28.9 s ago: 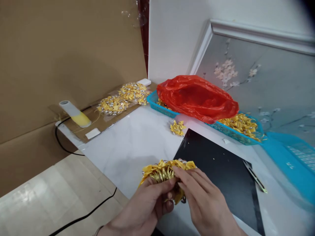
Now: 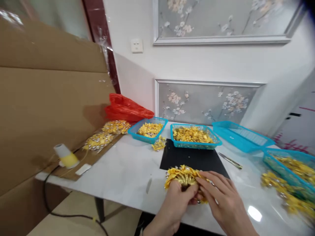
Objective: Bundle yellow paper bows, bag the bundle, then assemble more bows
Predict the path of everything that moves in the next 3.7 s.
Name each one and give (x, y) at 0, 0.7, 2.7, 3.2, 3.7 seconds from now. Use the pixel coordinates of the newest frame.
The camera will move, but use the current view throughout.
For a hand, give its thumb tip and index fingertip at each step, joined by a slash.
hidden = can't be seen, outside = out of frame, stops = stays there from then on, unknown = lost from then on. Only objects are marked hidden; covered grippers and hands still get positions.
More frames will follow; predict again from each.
bundle of yellow paper bows: (185, 180) (186, 187) (180, 192) (183, 177) (233, 177)
left hand: (201, 183)/(202, 187) (206, 195)/(200, 199) (194, 199)/(190, 201) (190, 174)/(193, 179) (250, 183)/(249, 193)
right hand: (205, 187)/(196, 179) (207, 195)/(197, 187) (196, 191)/(187, 185) (206, 172)/(200, 164) (278, 190)/(258, 178)

